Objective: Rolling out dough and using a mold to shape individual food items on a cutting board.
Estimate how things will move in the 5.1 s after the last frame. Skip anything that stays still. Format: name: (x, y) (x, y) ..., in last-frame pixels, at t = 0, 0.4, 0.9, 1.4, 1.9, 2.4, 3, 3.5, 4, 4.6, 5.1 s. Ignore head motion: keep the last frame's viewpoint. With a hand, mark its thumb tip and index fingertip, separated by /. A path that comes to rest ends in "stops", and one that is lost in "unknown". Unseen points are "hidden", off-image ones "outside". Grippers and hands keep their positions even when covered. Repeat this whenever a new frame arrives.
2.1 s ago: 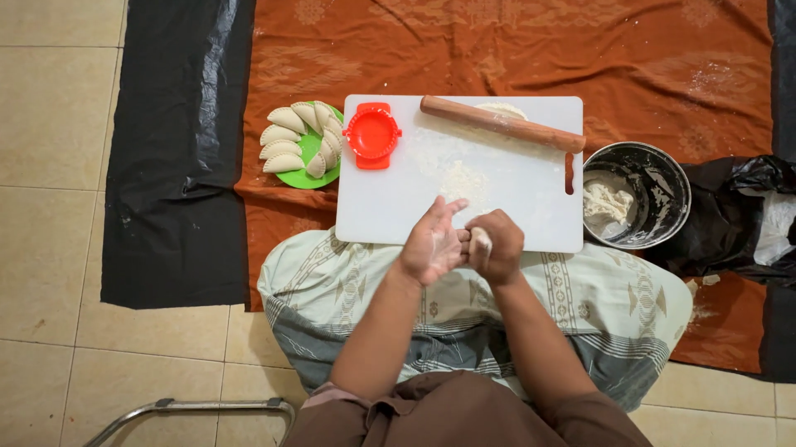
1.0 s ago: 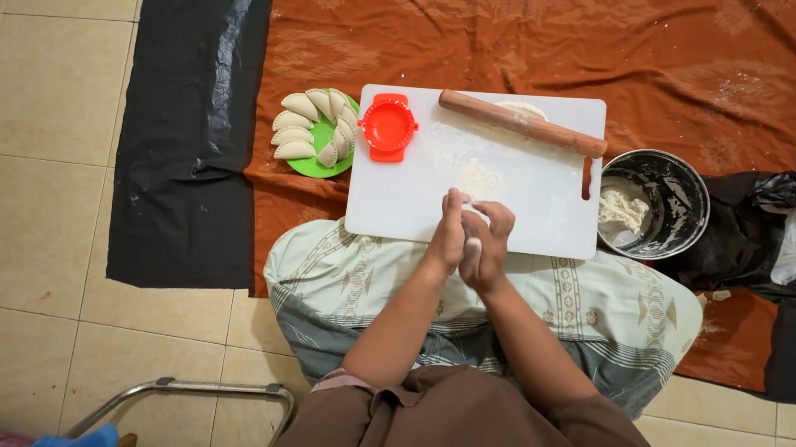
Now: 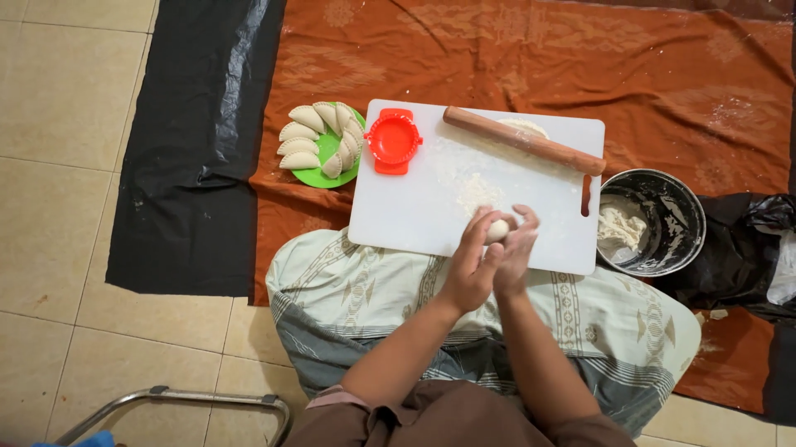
small dough ball: (496, 231) (446, 218) (469, 225) (492, 232) (457, 227) (497, 243) hidden hidden (501, 234) (440, 220) hidden
left hand: (503, 242)/(504, 211) (471, 200)/(458, 223) (472, 204)/(469, 201) (504, 240)/(495, 211) (477, 211)/(477, 227) (482, 225)/(486, 211) (447, 193)/(457, 205) (446, 208)/(456, 201) (488, 243)/(480, 212) (463, 204)/(450, 232) (473, 222)/(452, 190)
right hand: (517, 224)/(515, 203) (532, 249)/(489, 226) (499, 235)/(481, 237) (528, 243)/(508, 216) (507, 277)/(485, 224) (478, 234)/(486, 237) (521, 251)/(489, 204) (489, 237)/(473, 227) (538, 221)/(513, 206) (499, 239)/(474, 229) (626, 230)/(608, 224)

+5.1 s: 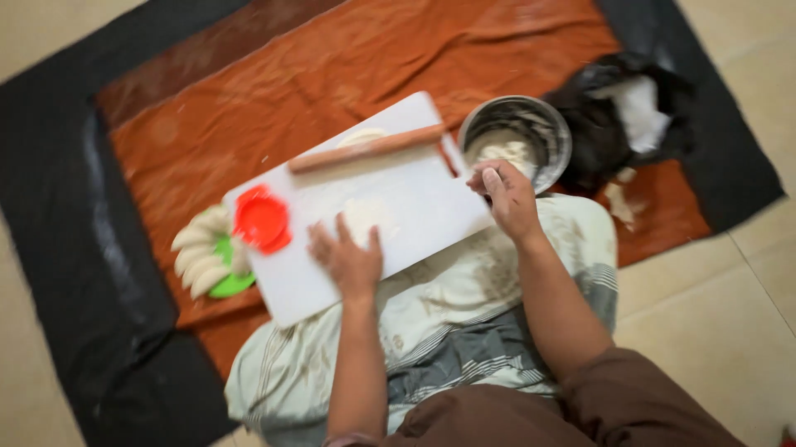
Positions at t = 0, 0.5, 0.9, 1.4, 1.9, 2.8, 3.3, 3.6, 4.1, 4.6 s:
small dough ball: hidden hidden hidden hidden hidden (481, 157) (481, 176) (459, 234) (361, 301) (370, 253)
large rough lump of dough: (506, 156) (506, 156) (473, 172) (488, 162) (487, 170) (495, 186) (499, 195) stops
left hand: (377, 231)/(341, 215) (424, 199)/(433, 191) (463, 153)/(461, 157) (489, 145)/(489, 155) (490, 135)/(476, 152) (455, 130)/(468, 164) (449, 172)/(465, 173) (440, 245)/(442, 217) (338, 283)/(371, 306) (302, 298)/(327, 283)
right hand: (488, 170)/(474, 172) (487, 181)/(486, 171) (483, 173)/(478, 170) (485, 162)/(482, 171) (487, 157)/(492, 171) (486, 150)/(474, 136) (474, 167)/(486, 189) (481, 215)/(454, 216) (379, 345)/(359, 301) (361, 257)/(363, 252)

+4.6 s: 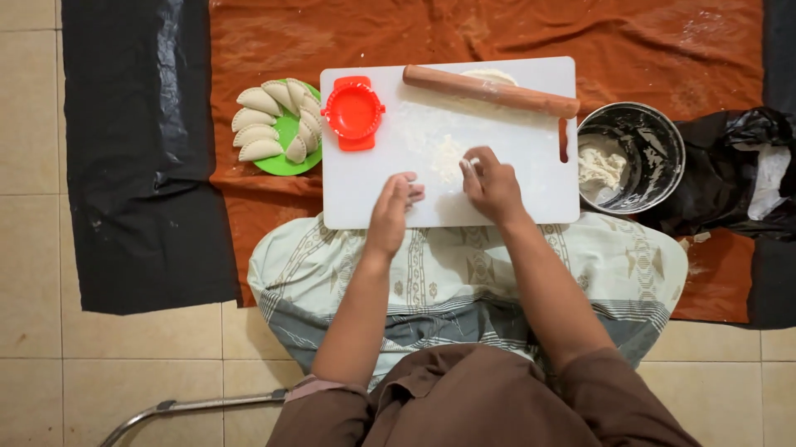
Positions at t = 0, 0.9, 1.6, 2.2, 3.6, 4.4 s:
small dough ball: (473, 165) (448, 187) (463, 170) (463, 167) hidden (482, 181)
left hand: (400, 177)/(417, 176) (400, 180)/(406, 180) (377, 154)/(363, 132) (404, 181)/(394, 168) (425, 154)/(439, 162) (462, 184)/(450, 175)
right hand: (462, 165)/(465, 161) (442, 222)/(448, 186) (454, 173)/(459, 158) (458, 161)/(466, 158) (500, 181)/(452, 151) (495, 166)/(480, 197)

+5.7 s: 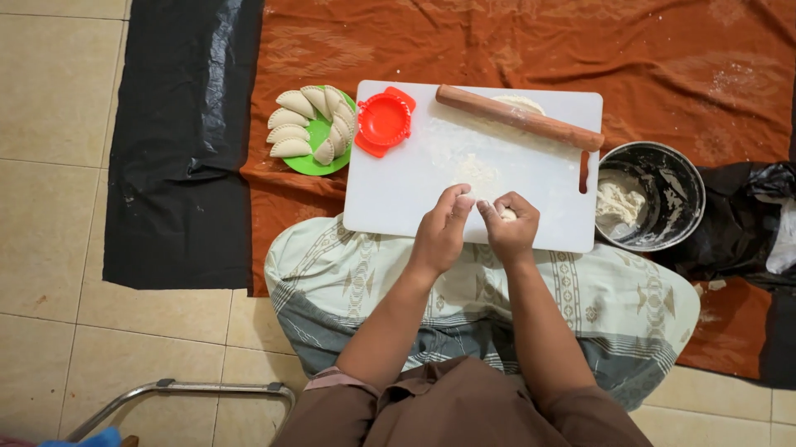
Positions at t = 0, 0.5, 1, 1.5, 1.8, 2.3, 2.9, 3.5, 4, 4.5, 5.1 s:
small dough ball: (506, 215) (452, 198) (464, 206) (475, 213) (480, 216) (471, 218) (497, 200) (480, 190) (481, 182) (483, 175) (483, 175)
wooden rolling pin: (520, 118) (520, 118) (520, 118) (520, 118) (520, 118) (520, 118) (520, 118) (520, 118) (520, 118) (520, 115) (490, 177)
left hand: (463, 194)/(469, 187) (438, 178)/(457, 188) (445, 182)/(467, 191) (391, 173)/(413, 175) (394, 176)/(411, 177) (401, 177)/(409, 177) (403, 177)/(409, 178) (408, 179)/(411, 177) (409, 159)/(404, 156) (408, 128)/(392, 112) (467, 155)/(446, 128)
right hand: (480, 203)/(497, 218) (514, 231)/(480, 190) (488, 187)/(483, 191) (451, 207)/(458, 182) (479, 220)/(475, 203) (471, 224)/(472, 220) (494, 215)/(506, 190) (479, 204)/(483, 164) (456, 185)/(457, 161) (547, 151)/(561, 110) (512, 198)/(513, 168)

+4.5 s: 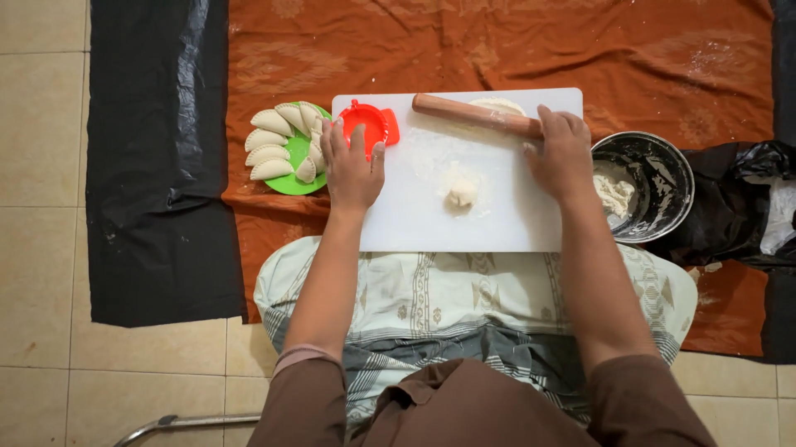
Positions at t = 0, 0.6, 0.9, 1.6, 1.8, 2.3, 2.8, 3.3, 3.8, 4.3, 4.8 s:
small dough ball: (461, 192) (461, 192) (461, 192) (461, 192) (461, 192) (461, 192) (461, 192) (461, 192) (469, 185) (457, 172) (459, 187)
wooden rolling pin: (498, 119) (470, 194) (466, 171) (469, 171) (466, 202) (468, 168) (473, 170) (472, 203) (523, 152) (540, 146) (479, 208)
left hand: (381, 144)/(364, 128) (445, 169)/(421, 141) (433, 124)/(409, 107) (436, 125)/(402, 104) (441, 184)/(411, 152) (433, 125)/(405, 101) (451, 128)/(422, 98) (446, 206)/(424, 173) (487, 201)/(460, 169) (459, 179)/(455, 161) (441, 188)/(419, 161)
right hand: (529, 152)/(540, 109) (496, 207)/(494, 178) (497, 139)/(509, 119) (495, 134)/(505, 118) (495, 196)/(500, 168) (494, 130)/(503, 107) (501, 134)/(514, 108) (493, 217)/(501, 188) (550, 188)/(569, 168) (556, 187)/(577, 169) (508, 220)/(506, 196)

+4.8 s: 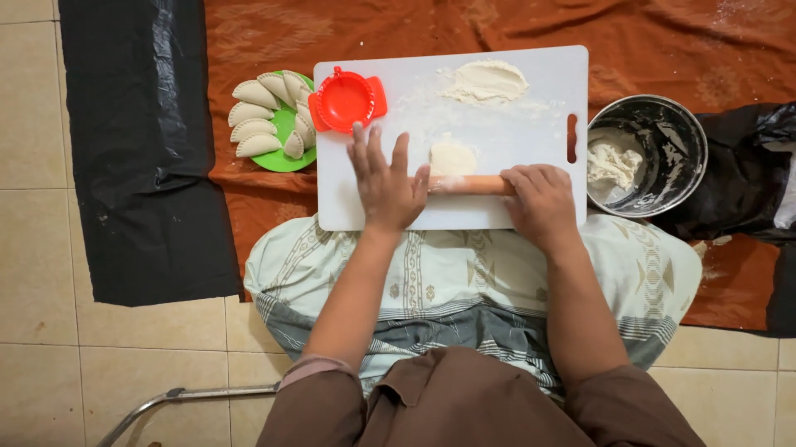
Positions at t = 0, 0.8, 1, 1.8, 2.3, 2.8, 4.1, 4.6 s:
wooden rolling pin: (473, 185) (468, 180) (461, 146) (460, 133) (465, 186) (512, 133) (470, 144) (467, 154)
left hand: (431, 163)/(406, 134) (441, 168)/(415, 131) (433, 99)/(404, 64) (429, 78)/(407, 41) (440, 194)/(419, 151) (452, 183)/(461, 157) (439, 96)/(421, 59) (443, 130)/(414, 91)
right hand: (506, 196)/(504, 171) (495, 187)/(509, 149) (485, 115)/(503, 83) (487, 88)/(504, 56) (492, 207)/(497, 171) (536, 166)/(559, 146) (496, 114)/(512, 76) (488, 129)/(509, 92)

